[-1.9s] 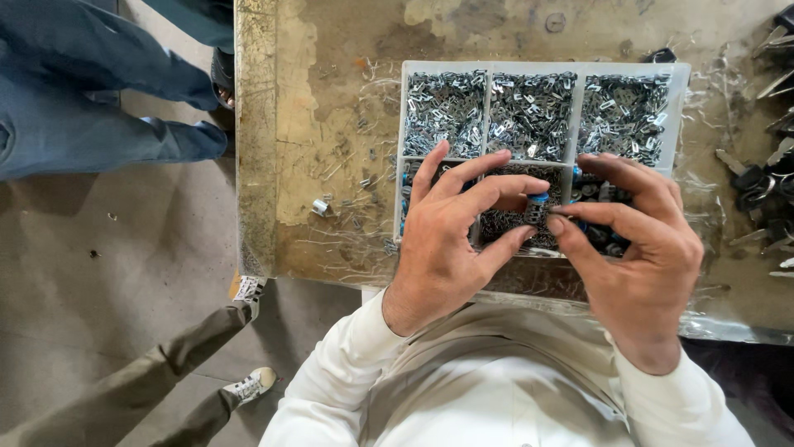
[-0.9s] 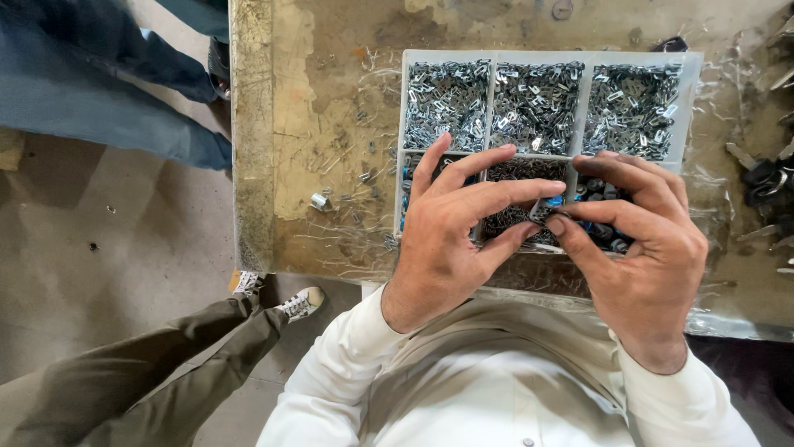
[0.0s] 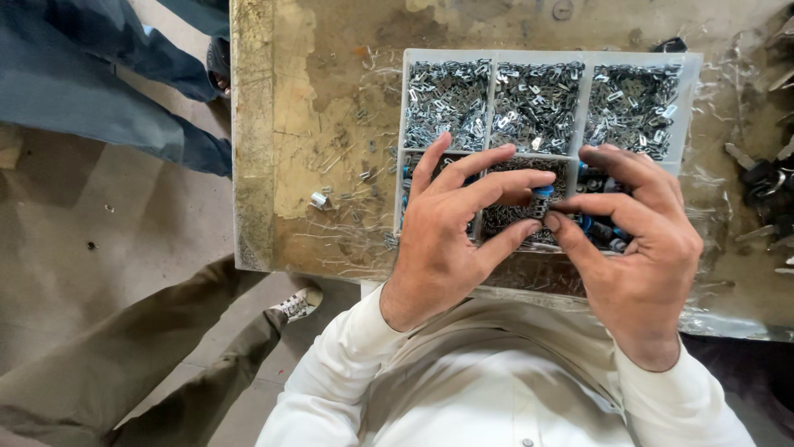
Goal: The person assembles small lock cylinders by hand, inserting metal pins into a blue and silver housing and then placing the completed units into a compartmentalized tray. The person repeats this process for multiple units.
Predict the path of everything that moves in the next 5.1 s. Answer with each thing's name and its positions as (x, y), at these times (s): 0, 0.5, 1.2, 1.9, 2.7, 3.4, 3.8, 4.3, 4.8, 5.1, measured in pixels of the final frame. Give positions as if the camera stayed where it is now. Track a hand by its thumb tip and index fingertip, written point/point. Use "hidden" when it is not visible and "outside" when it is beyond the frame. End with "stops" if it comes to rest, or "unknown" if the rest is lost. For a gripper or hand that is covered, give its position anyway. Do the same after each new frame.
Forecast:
left hand: (532, 224)/(544, 174) (537, 238)/(541, 186) (540, 235)/(555, 184) (540, 236)/(557, 188) (544, 240)/(553, 185) (533, 223)/(544, 168) (537, 226)/(547, 173) (541, 237)/(550, 180) (541, 241)/(552, 181) (543, 235)/(549, 176)
right hand: (549, 216)/(563, 195) (557, 209)/(569, 188) (553, 215)/(569, 196) (563, 215)/(574, 195) (564, 204)/(575, 194) (544, 215)/(551, 195) (560, 213)/(570, 196) (566, 212)/(572, 196) (570, 214)/(575, 200) (572, 217)/(573, 204)

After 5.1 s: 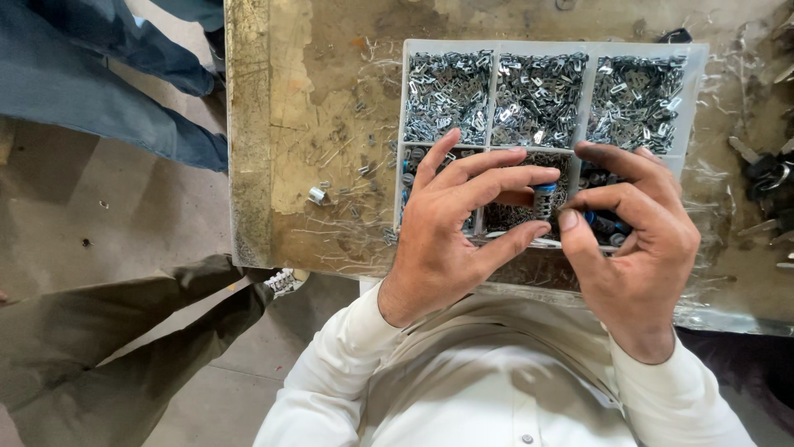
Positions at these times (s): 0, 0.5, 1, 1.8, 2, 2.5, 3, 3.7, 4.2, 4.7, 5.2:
blue and silver lock cylinder: (543, 202) (545, 205) (548, 212) (549, 212) (548, 213) (547, 211) (549, 215) (549, 326) (544, 324) (546, 330) (562, 333)
black-headed keys on a ring: hidden hidden hidden hidden hidden hidden hidden outside (659, 225) (634, 234) (634, 234)
left hand: (544, 233)/(550, 173) (542, 233)/(553, 176) (543, 241)/(556, 184) (544, 241)/(559, 186) (541, 240)/(560, 186) (540, 237)/(561, 184) (542, 237)/(563, 185) (546, 351)/(549, 304) (539, 352)/(545, 305) (542, 358)/(549, 311) (552, 364)/(556, 318)
right hand: (573, 214)/(574, 201) (577, 218)/(576, 207) (573, 226)/(576, 209) (561, 225)/(572, 208) (566, 222)/(574, 206) (561, 218)/(572, 205) (571, 218)/(578, 206) outside (637, 223)/(651, 195) (641, 243)/(659, 217) (575, 290)/(589, 267)

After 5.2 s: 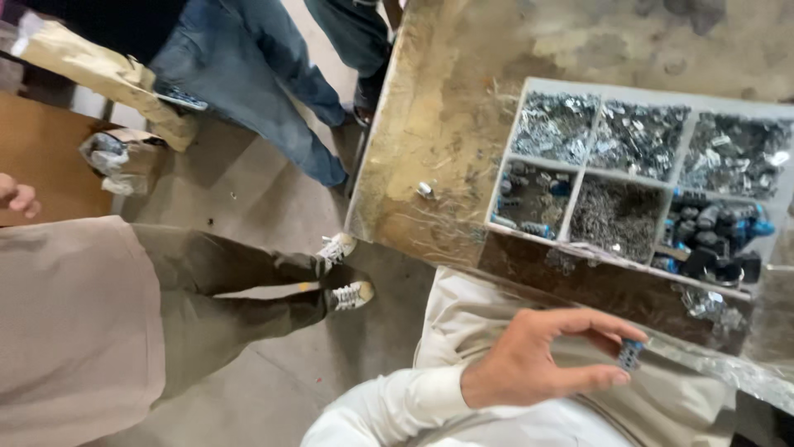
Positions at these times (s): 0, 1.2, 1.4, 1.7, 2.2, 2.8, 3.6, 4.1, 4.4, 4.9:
blue and silver lock cylinder: (630, 354) (574, 311) (551, 297) (482, 272) (468, 268) (570, 308) (585, 323) (549, 304) stops
left hand: (616, 381)/(626, 340) (575, 333)/(577, 291) (550, 319)/(547, 278) (487, 291)/(480, 256) (471, 286)/(464, 253) (571, 333)/(572, 288) (582, 347)/(590, 301) (551, 327)/(553, 286) (544, 324)/(545, 284) (546, 323)/(547, 283)
right hand: (648, 315)/(665, 291) (608, 318)/(617, 293) (585, 307)/(592, 280) (518, 293)/(513, 256) (508, 297)/(502, 264) (599, 330)/(612, 315) (602, 331)/(607, 314) (589, 302)/(589, 278) (586, 309)/(584, 283) (584, 317)/(591, 294)

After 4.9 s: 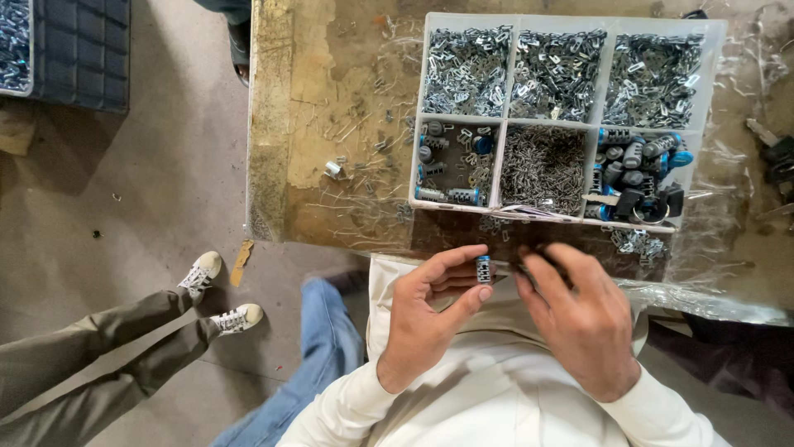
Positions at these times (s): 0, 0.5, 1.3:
blue and silver lock cylinder: (484, 269) (523, 283) (528, 285)
left hand: (488, 292)/(483, 249) (525, 309)/(522, 261) (527, 309)/(529, 260)
right hand: (524, 277)/(527, 254) (539, 288)/(549, 265) (543, 291)/(550, 275)

